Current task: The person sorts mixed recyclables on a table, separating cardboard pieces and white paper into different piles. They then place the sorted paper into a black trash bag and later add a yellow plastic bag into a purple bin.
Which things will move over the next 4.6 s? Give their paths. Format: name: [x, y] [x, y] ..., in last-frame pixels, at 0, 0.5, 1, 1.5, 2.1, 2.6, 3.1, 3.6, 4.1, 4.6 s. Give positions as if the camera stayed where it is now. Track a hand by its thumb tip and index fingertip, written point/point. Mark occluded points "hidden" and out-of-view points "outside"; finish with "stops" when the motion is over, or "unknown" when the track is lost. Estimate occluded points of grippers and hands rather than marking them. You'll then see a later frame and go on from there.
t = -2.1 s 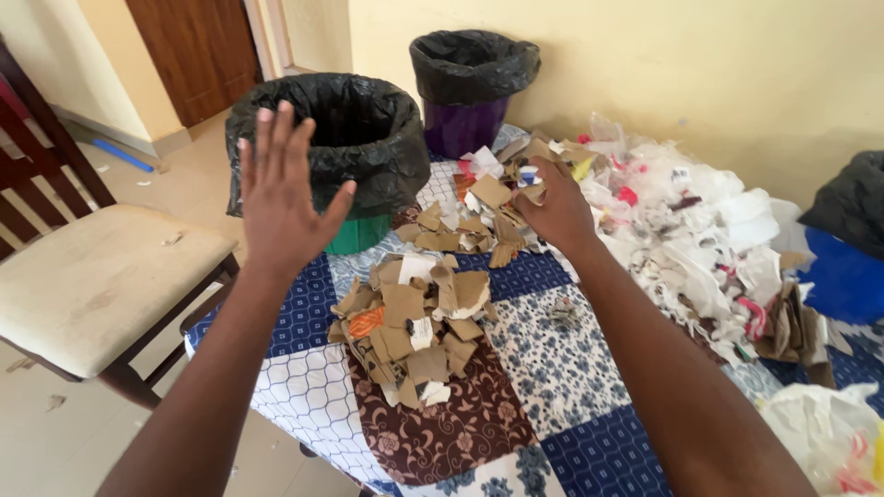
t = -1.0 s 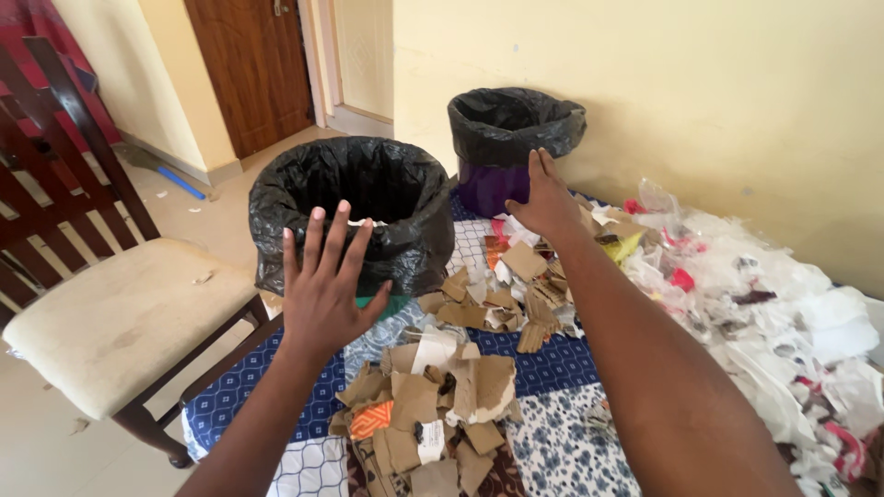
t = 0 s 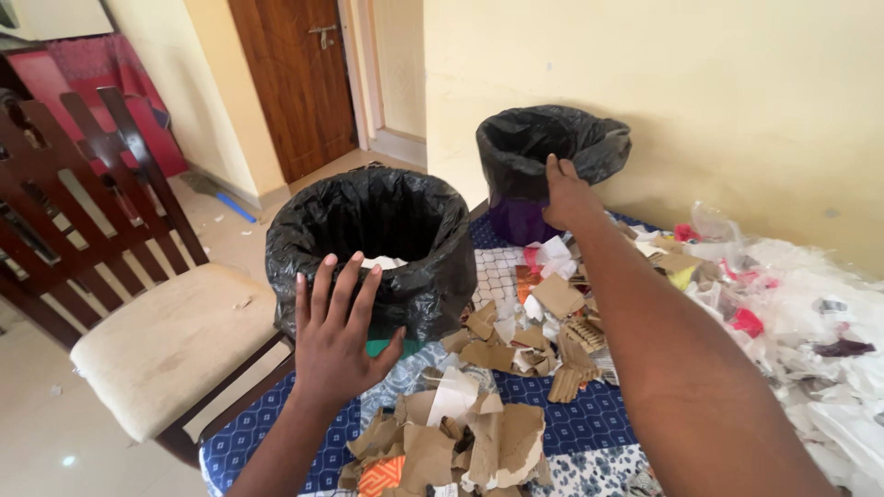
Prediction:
purple bin with black liner: [544, 168] [524, 173] [539, 173] [584, 194] [714, 269] outside outside outside outside outside
left hand: [397, 327]/[375, 267] [397, 328]/[375, 264] [392, 334]/[371, 269] [400, 337]/[378, 273] [417, 349]/[378, 280] outside/[651, 496] [655, 468]/[672, 463] [653, 385]/[663, 383] outside/[674, 475] outside/[617, 495]
right hand: [547, 212]/[552, 153] [561, 203]/[551, 197] [574, 208]/[571, 207] [626, 250]/[633, 234] [814, 364]/[857, 336] outside outside outside outside outside

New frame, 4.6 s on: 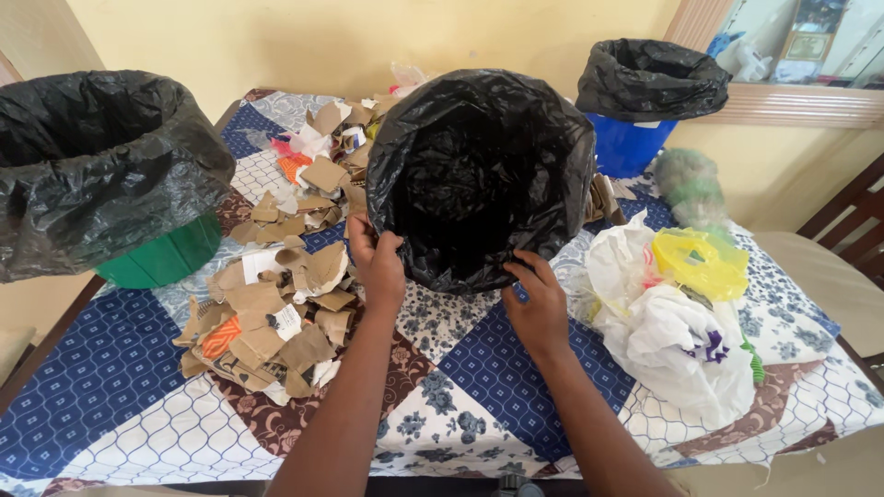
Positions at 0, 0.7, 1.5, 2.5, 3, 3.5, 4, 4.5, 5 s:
purple bin with black liner: [478, 182] [487, 196] [478, 196] [472, 185] [447, 168] [447, 171] [451, 165] [463, 165] [480, 168]
yellow plastic bag: [699, 262] [699, 262] [699, 262] [636, 257] [544, 270] [469, 305] [488, 271] [476, 273] [476, 273]
bunch of white plastic bags: [667, 329] [667, 329] [667, 329] [634, 308] [575, 304] [501, 317] [500, 321] [481, 320] [481, 320]
left hand: [393, 235]/[382, 227] [410, 229]/[405, 246] [396, 232]/[397, 236] [400, 229]/[400, 233] [384, 225]/[385, 230] [388, 219]/[388, 229] [390, 214]/[389, 224] [398, 220]/[396, 221] [412, 219]/[405, 223]
right hand: [508, 287]/[507, 264] [501, 295]/[498, 263] [507, 285]/[504, 271] [579, 318]/[611, 253] [510, 328]/[524, 278] [477, 369]/[466, 336] [536, 325]/[518, 292] [569, 288]/[559, 292] [577, 301]/[585, 287]

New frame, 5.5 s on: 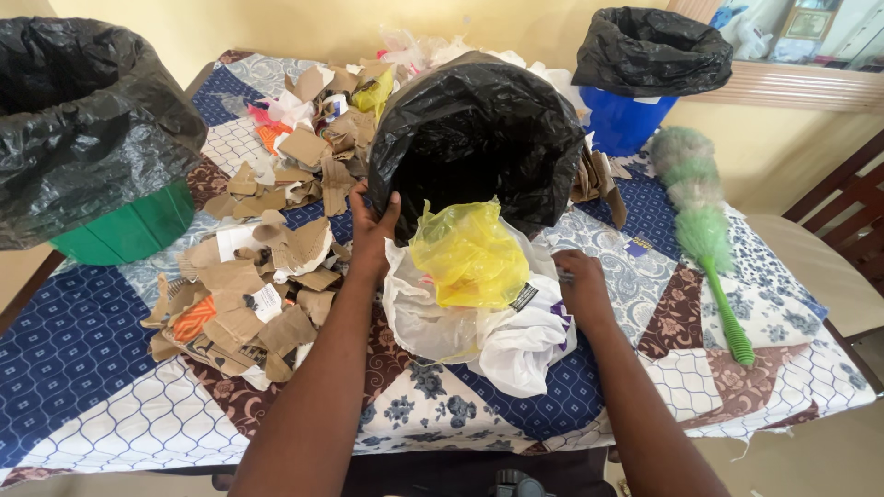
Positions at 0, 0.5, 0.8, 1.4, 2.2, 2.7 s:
yellow plastic bag: [468, 255] [468, 255] [456, 252] [491, 218] [468, 155] [451, 159]
left hand: [397, 196]/[378, 185] [403, 205]/[386, 178] [401, 204]/[386, 179] [401, 200]/[396, 183] stops
right hand: [559, 271]/[551, 257] [570, 238]/[572, 228] [469, 289]/[472, 214] [526, 242]/[511, 229] [488, 187]/[477, 170] [475, 190]/[466, 167]

